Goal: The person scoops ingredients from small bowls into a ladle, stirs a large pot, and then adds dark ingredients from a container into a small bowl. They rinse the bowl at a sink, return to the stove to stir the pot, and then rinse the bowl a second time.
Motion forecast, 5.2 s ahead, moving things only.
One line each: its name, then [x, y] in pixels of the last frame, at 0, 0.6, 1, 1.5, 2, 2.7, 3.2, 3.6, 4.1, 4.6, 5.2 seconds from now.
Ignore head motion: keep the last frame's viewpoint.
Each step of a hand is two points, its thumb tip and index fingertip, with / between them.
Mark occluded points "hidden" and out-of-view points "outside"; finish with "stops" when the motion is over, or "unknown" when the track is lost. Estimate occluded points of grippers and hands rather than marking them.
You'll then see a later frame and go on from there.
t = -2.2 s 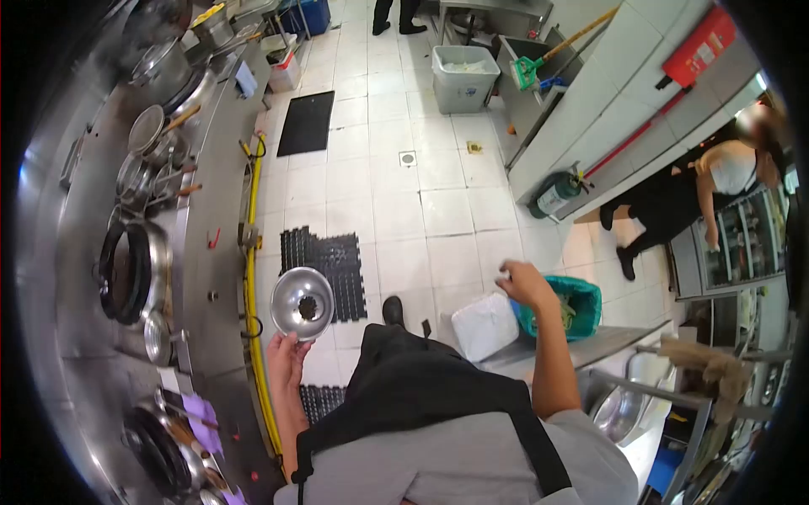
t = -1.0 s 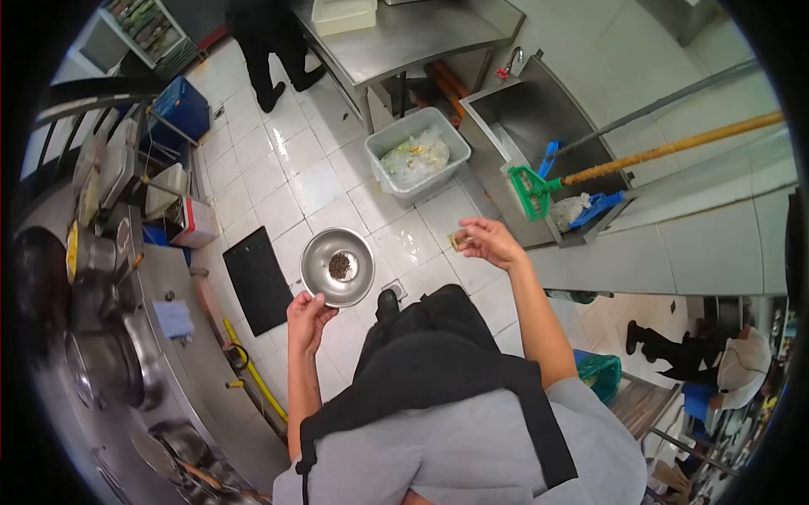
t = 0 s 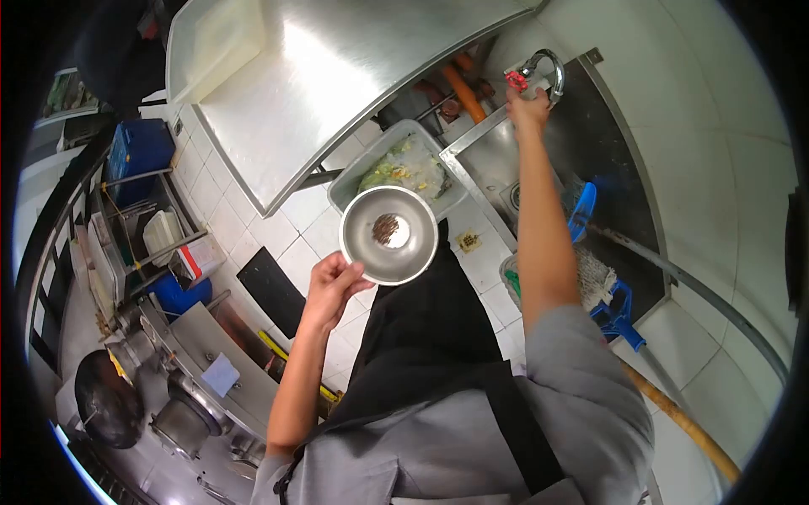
small steel bowl: [389, 235] [463, 143] [489, 138] [530, 138] [518, 128] [448, 159] [451, 150] [467, 140] [479, 146] [484, 136] [495, 133]
dark dried ingredients: [386, 229] [456, 144] [479, 137] [524, 143] [515, 133] [444, 155] [451, 149] [461, 140] [471, 149] [477, 144] [492, 145]
left hand: [360, 263]/[358, 269] [438, 161]/[431, 167] [466, 154]/[458, 159] [509, 148]/[498, 152] [499, 144]/[491, 148] [423, 180]/[419, 186] [435, 175]/[427, 183] [449, 171]/[441, 180] [459, 177]/[449, 190] [466, 174]/[455, 180] [475, 171]/[467, 177]
right hand: [513, 88]/[529, 87] [526, 113]/[529, 110] [530, 105]/[526, 104] [530, 126]/[527, 126] [528, 126]/[523, 125] [527, 85]/[515, 79] [477, 149]/[476, 132] [494, 156]/[504, 135] [483, 166]/[489, 133] [485, 155]/[489, 128] [486, 152]/[494, 132]

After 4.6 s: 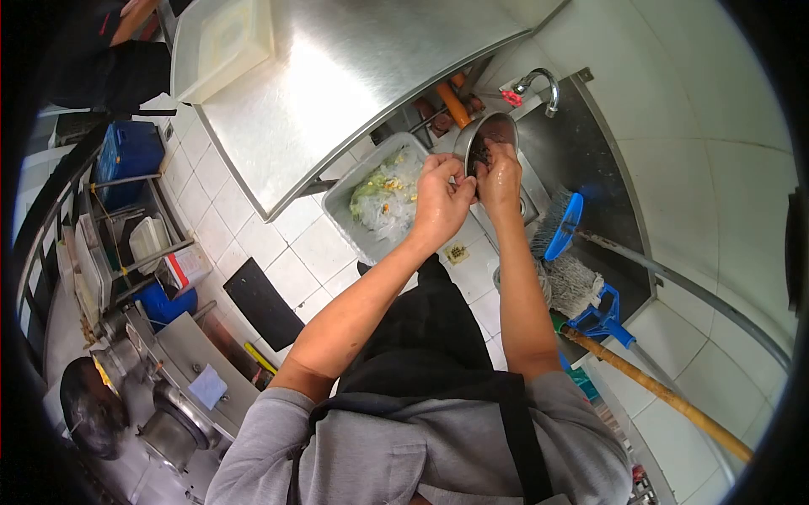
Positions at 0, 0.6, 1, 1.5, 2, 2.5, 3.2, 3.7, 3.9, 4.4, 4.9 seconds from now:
small steel bowl: [485, 146] [495, 144] [500, 144] [505, 144] [512, 146] [514, 148] [371, 218] [230, 357] [226, 386] [223, 359] [320, 240]
dark dried ingredients: [479, 154] [492, 156] [498, 156] [503, 160] hidden hidden [369, 228] [234, 357] [229, 390] [227, 364] [326, 253]
left hand: [470, 180]/[460, 186] [478, 178]/[471, 183] [484, 177]/[476, 181] [492, 180]/[485, 181] [496, 186]/[492, 183] [498, 189]/[497, 187] [362, 242]/[358, 251] [244, 369]/[246, 376] [238, 395]/[241, 401] [232, 384]/[236, 389] [313, 294]/[308, 305]
right hand: [484, 165]/[488, 140] [485, 162]/[493, 144] [487, 158]/[495, 142] [489, 158]/[496, 143] [491, 159]/[498, 147] [492, 159]/[500, 146] [361, 205]/[352, 195] [248, 355]/[245, 355] [224, 378]/[217, 377] [247, 354]/[233, 345] [338, 245]/[335, 228]

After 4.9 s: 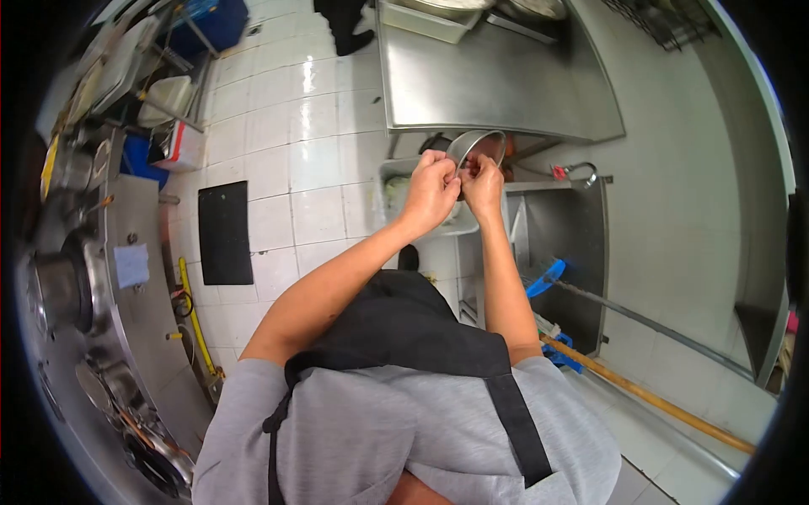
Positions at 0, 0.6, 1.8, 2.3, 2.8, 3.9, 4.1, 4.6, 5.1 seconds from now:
small steel bowl: [477, 154] [583, 182] [155, 277] [112, 271] [87, 220] hidden hidden hidden hidden
dark dried ingredients: [471, 164] hidden [160, 281] [116, 272] [90, 225] hidden hidden hidden hidden
left hand: [456, 178]/[445, 183] [567, 197]/[574, 193] [163, 298]/[165, 308] [112, 294]/[114, 298] unknown
right hand: [463, 171]/[470, 160] [557, 182]/[564, 178] [299, 167]/[305, 155] [115, 253]/[116, 253] [88, 218]/[93, 214] unknown

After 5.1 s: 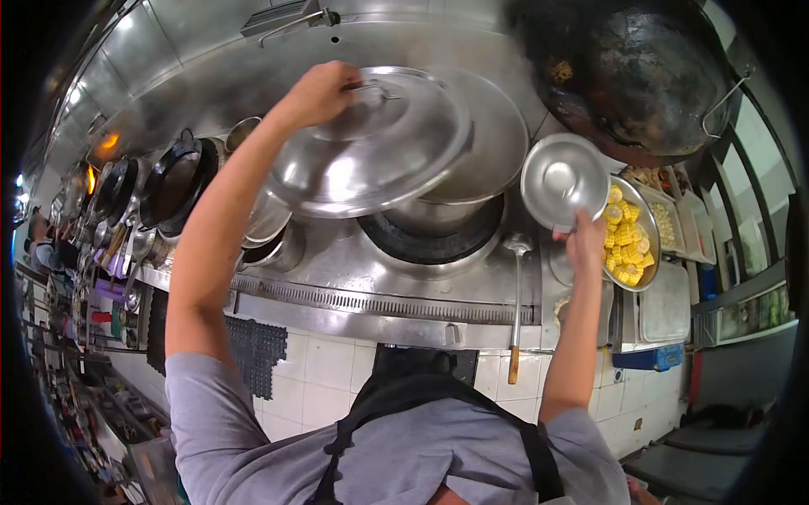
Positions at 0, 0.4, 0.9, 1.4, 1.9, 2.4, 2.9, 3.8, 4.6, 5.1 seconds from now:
small steel bowl: [565, 182] [526, 336] [530, 369] [519, 403] [507, 504] outside outside outside outside outside
large steel pot lid: [364, 140] [452, 131] [450, 136] [472, 157] [472, 157] hidden hidden hidden hidden hidden
left hand: [354, 95]/[354, 83] [453, 99]/[454, 92] [452, 106]/[450, 96] [484, 132]/[494, 120] [497, 486]/[502, 482] outside outside outside outside outside
right hand: [577, 205]/[578, 198] [535, 349]/[535, 340] [538, 383]/[538, 375] [529, 419]/[528, 411] outside outside outside outside outside outside

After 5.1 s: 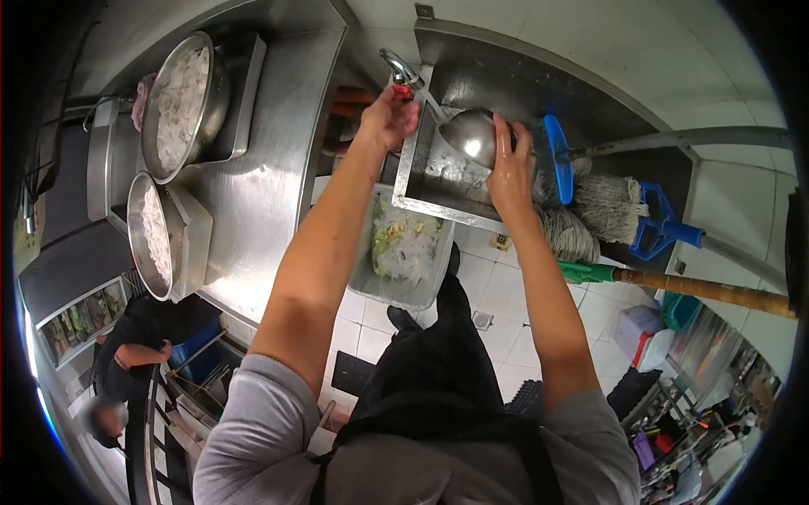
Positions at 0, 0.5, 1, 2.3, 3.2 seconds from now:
small steel bowl: [470, 136] [465, 216] [558, 358] [559, 425] [653, 395]
left hand: [395, 89]/[403, 94] [409, 95]/[405, 92] [356, 350]/[355, 339] [533, 369]/[531, 361] unknown
right hand: [503, 159]/[498, 118] [495, 224]/[478, 192] [565, 376]/[580, 349] [556, 432]/[556, 430] [654, 395]/[651, 394]

